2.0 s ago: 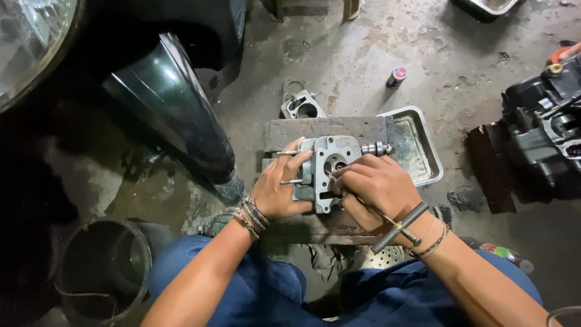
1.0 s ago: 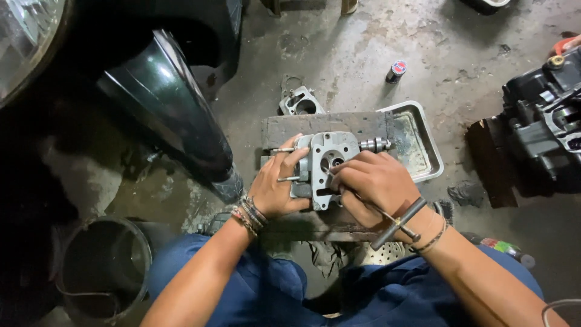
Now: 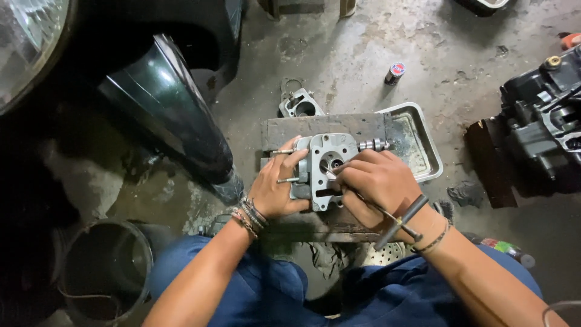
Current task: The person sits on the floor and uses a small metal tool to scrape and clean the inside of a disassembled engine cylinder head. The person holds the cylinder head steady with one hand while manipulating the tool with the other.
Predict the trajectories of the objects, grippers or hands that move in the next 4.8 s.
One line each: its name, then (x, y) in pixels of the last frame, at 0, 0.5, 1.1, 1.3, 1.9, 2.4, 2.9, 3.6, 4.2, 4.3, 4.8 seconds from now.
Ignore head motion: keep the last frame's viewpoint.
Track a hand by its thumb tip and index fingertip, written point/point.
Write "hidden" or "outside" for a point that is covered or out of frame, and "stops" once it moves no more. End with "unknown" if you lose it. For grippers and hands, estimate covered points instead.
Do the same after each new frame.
T-handle metal tool: (374, 205) (376, 204) (374, 204) (377, 205) (376, 211) (379, 210) (380, 209) (383, 204) (386, 202) (387, 201) (386, 196)
right hand: (347, 189)/(346, 192) (347, 189)/(345, 193) (345, 188)/(341, 191) (349, 189)/(349, 194) (347, 195)/(347, 199) (349, 195)/(350, 202) (348, 197)/(350, 201) (349, 190)/(354, 203) (352, 189)/(357, 202) (355, 188)/(355, 200) (354, 184)/(354, 193)

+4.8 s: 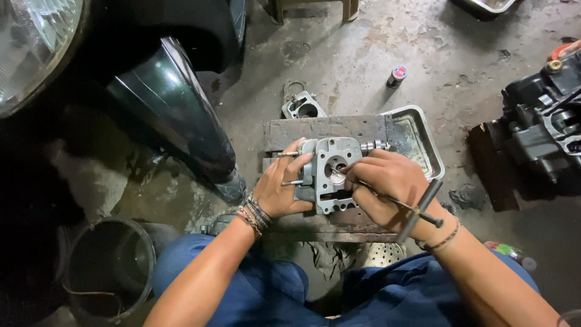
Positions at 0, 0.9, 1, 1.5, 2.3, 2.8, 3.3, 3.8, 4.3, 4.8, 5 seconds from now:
T-handle metal tool: (387, 197) (374, 199) (383, 194) (382, 192) (381, 191) (381, 192) (381, 191) (379, 195) stops
right hand: (355, 185)/(355, 193) (346, 183)/(344, 191) (352, 182)/(352, 187) (349, 181)/(348, 187) (343, 178)/(341, 186) (347, 180)/(346, 188) (344, 177)/(344, 185) (343, 181)/(343, 186) (343, 180)/(343, 185) (343, 182)/(339, 186) (348, 184)/(343, 183)

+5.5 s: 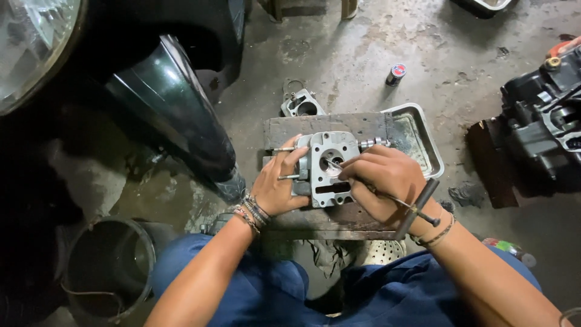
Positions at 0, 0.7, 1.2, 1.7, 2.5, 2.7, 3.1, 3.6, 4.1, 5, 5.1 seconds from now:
silver engine cylinder head: (326, 168) (326, 168) (326, 168) (330, 169) (332, 167) (332, 168) (332, 168) (332, 168) (331, 167) (331, 181) (331, 179)
T-handle metal tool: (382, 193) (377, 199) (376, 199) (379, 195) (385, 189) (384, 184) (392, 178) (393, 180) (390, 178) (389, 197) (393, 195)
left hand: (314, 205)/(305, 149) (315, 204)/(305, 149) (315, 205)/(306, 149) (320, 207)/(311, 149) (322, 206)/(312, 148) (320, 206)/(312, 149) (321, 205)/(313, 149) (321, 204)/(311, 149) (319, 204)/(310, 148) (315, 217)/(316, 163) (316, 216)/(315, 162)
right hand: (348, 180)/(344, 182) (342, 182)/(339, 184) (342, 183)/(337, 185) (346, 183)/(345, 186) (351, 176)/(347, 186) (348, 173)/(344, 183) (357, 171)/(353, 181) (355, 168)/(351, 181) (352, 168)/(350, 179) (355, 189)/(353, 199) (357, 187)/(353, 197)

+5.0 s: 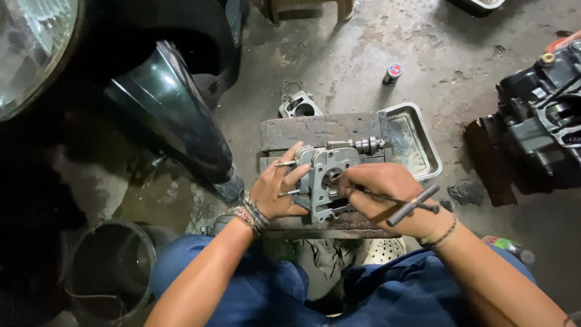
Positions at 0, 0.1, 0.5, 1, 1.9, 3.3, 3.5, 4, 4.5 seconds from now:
T-handle metal tool: (382, 196) (386, 194) (385, 197) (377, 210) (377, 209) (373, 205) (371, 203) (376, 200) (375, 206)
left hand: (311, 218)/(310, 165) (312, 217)/(310, 163) (309, 215)/(308, 160) (309, 215)/(308, 159) (311, 210)/(304, 155) (311, 209)/(305, 152) (311, 209)/(303, 152) (310, 212)/(306, 155) (309, 213)/(305, 157)
right hand: (348, 189)/(346, 199) (350, 187)/(347, 197) (351, 181)/(350, 188) (346, 195)/(349, 201) (345, 191)/(344, 193) stops

